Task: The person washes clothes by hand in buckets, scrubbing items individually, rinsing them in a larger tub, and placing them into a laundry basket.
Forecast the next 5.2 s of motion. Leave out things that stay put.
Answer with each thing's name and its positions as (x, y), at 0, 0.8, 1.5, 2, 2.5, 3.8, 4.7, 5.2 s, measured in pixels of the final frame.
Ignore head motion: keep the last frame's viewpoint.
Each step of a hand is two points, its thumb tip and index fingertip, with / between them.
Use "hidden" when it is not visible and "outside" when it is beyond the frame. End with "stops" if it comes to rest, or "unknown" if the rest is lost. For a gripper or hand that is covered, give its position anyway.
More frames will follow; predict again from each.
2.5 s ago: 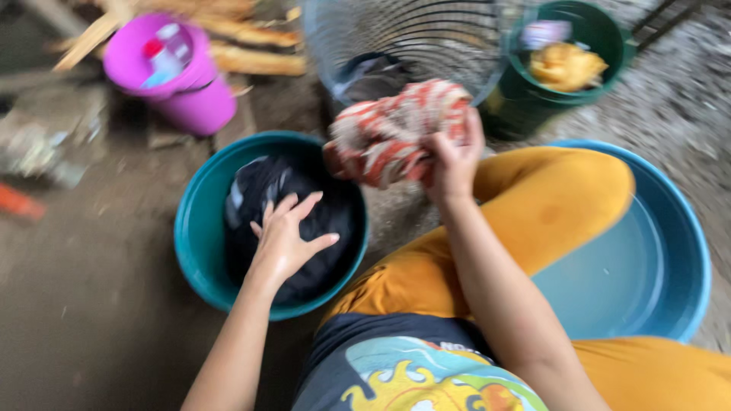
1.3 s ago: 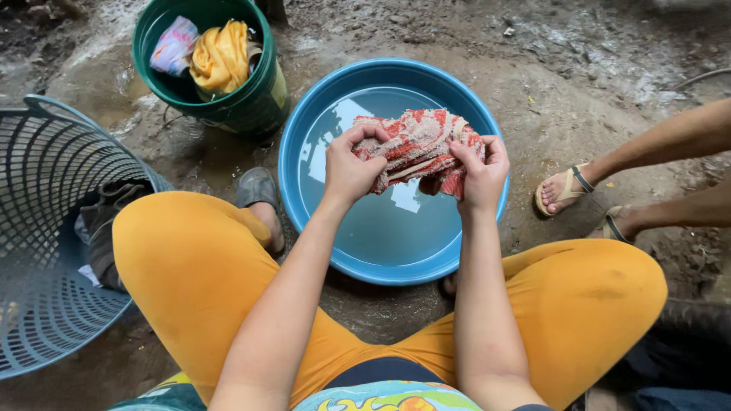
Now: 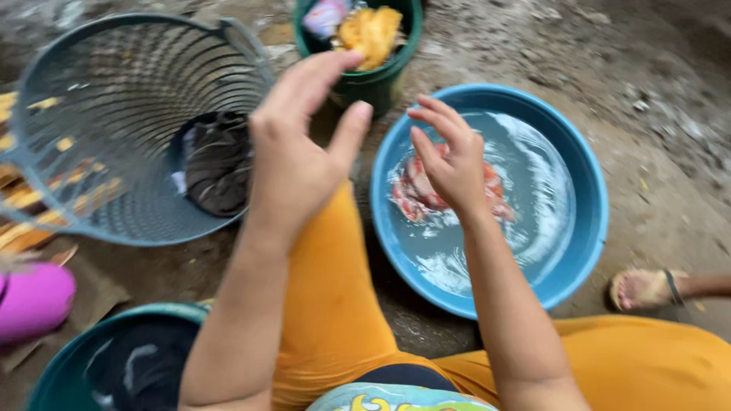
dark brown towel: (219, 166) (219, 166) (237, 186) (223, 179) (100, 0) outside outside outside
gray-blue plastic laundry basket: (143, 131) (170, 156) (168, 173) (172, 163) (150, 157) stops
left hand: (358, 115)/(347, 68) (243, 179)/(231, 141) (266, 196)/(262, 171) (214, 178)/(198, 170) outside outside outside outside
right hand: (418, 132)/(418, 113) (263, 108)/(255, 96) (246, 106)/(240, 95) (238, 121)/(232, 108) (342, 86)/(335, 79) outside unknown

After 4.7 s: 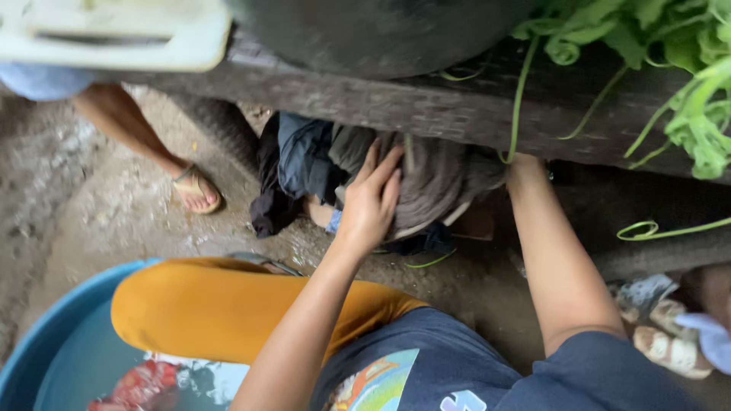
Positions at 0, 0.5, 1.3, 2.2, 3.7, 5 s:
dark brown towel: (425, 183) (390, 173) (380, 173) (387, 202) hidden hidden
left hand: (396, 174)/(398, 146) (437, 217)/(412, 152) (407, 194)/(414, 150) (278, 357)/(245, 284) unknown
right hand: (492, 87)/(515, 64) (446, 90)/(462, 71) (439, 100)/(438, 86) (248, 331)/(215, 311) unknown

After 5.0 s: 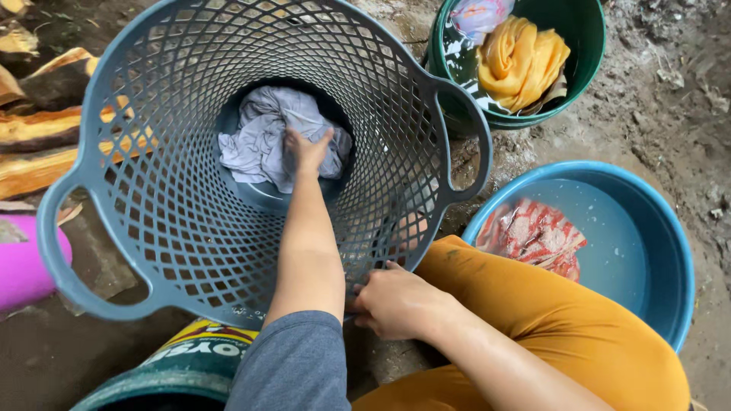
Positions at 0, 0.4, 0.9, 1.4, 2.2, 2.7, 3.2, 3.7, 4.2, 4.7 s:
pale lavender garment: (278, 137) (281, 138) (289, 142) (290, 129) (337, 107) (354, 141) (348, 179) (306, 157) (311, 204) (388, 209)
gray-blue plastic laundry basket: (265, 160) (265, 166) (283, 162) (288, 153) (363, 137) (312, 152) (310, 191) (291, 182) (223, 45) (223, 45)
left hand: (334, 128)/(284, 121) (338, 132)/(288, 126) (333, 159)/(294, 145) (343, 142)/(299, 131) (381, 147)/(367, 122) (377, 180)/(365, 172) (344, 219)/(347, 189) (303, 231)/(290, 156) (318, 294)/(292, 204) (390, 322)/(394, 260)
right hand: (362, 325)/(364, 316) (370, 340)/(364, 327) (386, 239)/(397, 205) (417, 233)/(430, 222) (391, 263)/(393, 236) (378, 235)/(387, 212) (444, 165)/(453, 134) (449, 176)/(431, 158) (352, 205)/(353, 210) (416, 284)/(536, 173)

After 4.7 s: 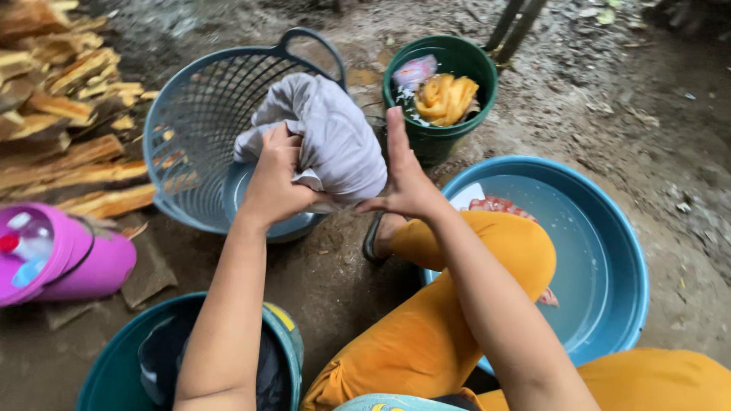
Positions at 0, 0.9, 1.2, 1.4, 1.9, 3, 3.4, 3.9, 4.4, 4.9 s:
pale lavender garment: (322, 139) outside outside outside outside outside outside outside outside outside
left hand: (329, 195)/(322, 153) outside outside outside outside outside outside outside outside outside
right hand: (361, 204)/(396, 110) outside outside outside outside outside outside outside outside outside

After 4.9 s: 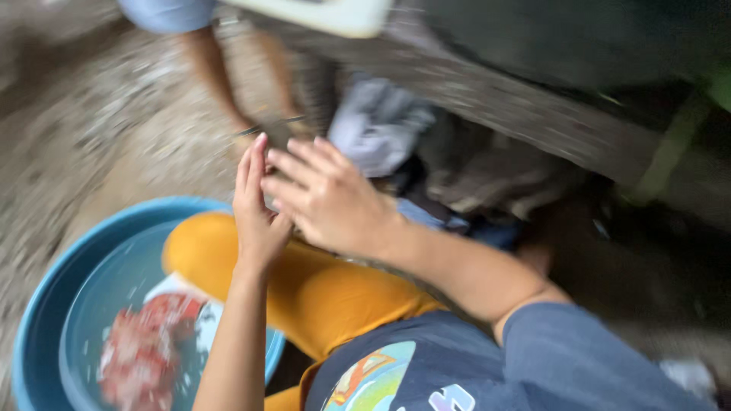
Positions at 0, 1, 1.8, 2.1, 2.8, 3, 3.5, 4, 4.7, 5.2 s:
red and white striped cloth: (143, 352) (143, 352) (157, 397) outside (187, 392) (192, 392) outside outside (213, 401) outside
left hand: (294, 185)/(261, 138) outside (143, 402)/(154, 390) outside/(129, 385) outside (167, 383)/(127, 379) (163, 392)/(163, 410) outside/(121, 397) (190, 403)/outside outside/(122, 402)
right hand: (285, 206)/(270, 179) outside (172, 377)/(162, 351) outside (112, 305)/(119, 299) (187, 346)/(174, 321) (192, 371)/(190, 366) outside (199, 377)/(186, 362) outside

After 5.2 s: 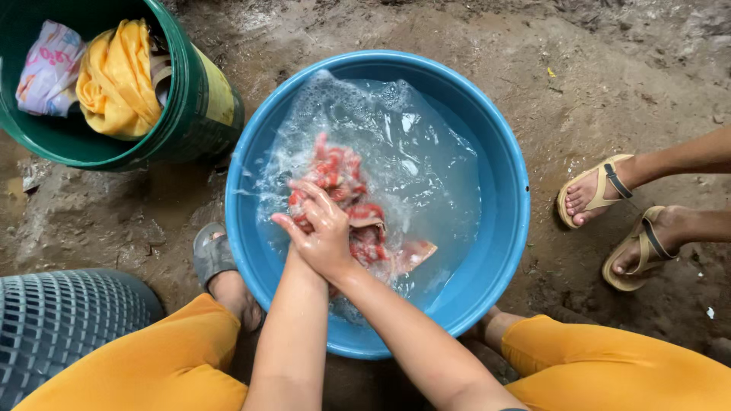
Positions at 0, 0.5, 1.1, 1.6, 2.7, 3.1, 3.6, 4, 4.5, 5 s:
red and white striped cloth: (346, 205) (375, 217) (349, 237) (358, 249) (364, 238) stops
blue plastic wash basin: (377, 204) (377, 204) (377, 204) (377, 204) (380, 235) (380, 218) (382, 188) (375, 185) (378, 202) (374, 221)
left hand: (319, 161)/(337, 160) (353, 177)/(344, 175) (313, 175)/(327, 170) (332, 162)/(343, 166) (246, 187)/(223, 191) (240, 202)/(230, 207) (245, 203)/(238, 212) (245, 200)/(237, 209) (246, 190)/(236, 196) (245, 181)/(233, 185)
right hand: (281, 215)/(296, 211) (418, 157)/(425, 165) (314, 206)/(327, 194) (339, 160)/(339, 170) (505, 188)/(517, 176) (498, 174)/(528, 190) (491, 124)/(525, 134) (488, 124)/(523, 132) (507, 159)/(533, 177) (503, 189)/(525, 210)

